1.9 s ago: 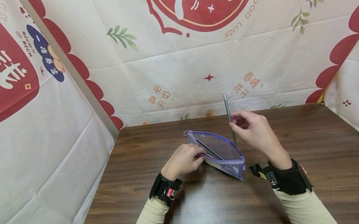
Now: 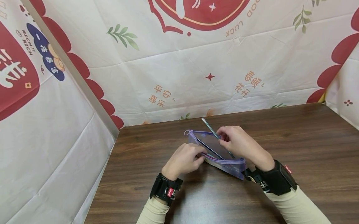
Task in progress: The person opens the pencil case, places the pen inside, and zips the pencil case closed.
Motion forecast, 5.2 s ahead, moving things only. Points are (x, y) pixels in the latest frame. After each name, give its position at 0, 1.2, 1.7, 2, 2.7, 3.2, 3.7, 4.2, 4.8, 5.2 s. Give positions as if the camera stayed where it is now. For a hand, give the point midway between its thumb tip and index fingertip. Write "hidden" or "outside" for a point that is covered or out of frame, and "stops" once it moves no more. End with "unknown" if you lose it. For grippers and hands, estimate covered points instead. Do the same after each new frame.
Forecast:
purple mesh pencil case: (218, 156) (218, 156) (217, 155) (215, 154) (212, 152) (217, 151) (223, 150) (227, 151) (228, 156) (223, 159)
teal pencil: (218, 138) (211, 150) (211, 150) (211, 150) (211, 150) (211, 150) (211, 150) (211, 150) hidden hidden
left hand: (211, 156) (211, 156) (212, 156) (211, 152) (198, 142) (196, 143) (206, 147) (211, 143) (212, 150) (211, 152)
right hand: (224, 138) (224, 141) (217, 156) (216, 159) (224, 167) (233, 165) (240, 163) (244, 164) (248, 161) (232, 159)

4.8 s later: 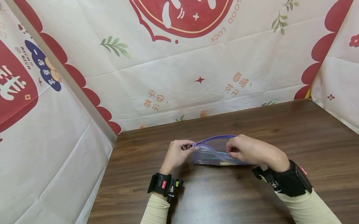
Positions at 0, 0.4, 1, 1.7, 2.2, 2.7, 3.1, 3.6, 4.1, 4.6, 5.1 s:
purple mesh pencil case: (218, 152) (213, 155) (218, 161) (221, 154) (220, 155) (217, 156) (217, 156) (220, 155) (216, 154) (215, 151) (213, 149)
left hand: (204, 148) (203, 150) (199, 151) (197, 152) (201, 149) (199, 148) (200, 149) (202, 148) (199, 148) (197, 147) (194, 147)
right hand: (236, 155) (220, 155) (199, 154) (198, 154) (199, 146) (201, 145) (204, 146) (204, 144) (207, 142) (212, 141) (216, 139)

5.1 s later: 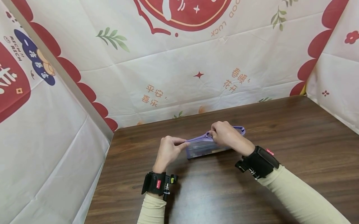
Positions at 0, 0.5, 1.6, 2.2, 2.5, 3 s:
purple mesh pencil case: (214, 144) (211, 143) (206, 140) (205, 140) (205, 139) (206, 143)
left hand: (194, 143) (192, 142) (187, 142) stops
right hand: (217, 134) (222, 131) (233, 127) (240, 126) (244, 126) (247, 128)

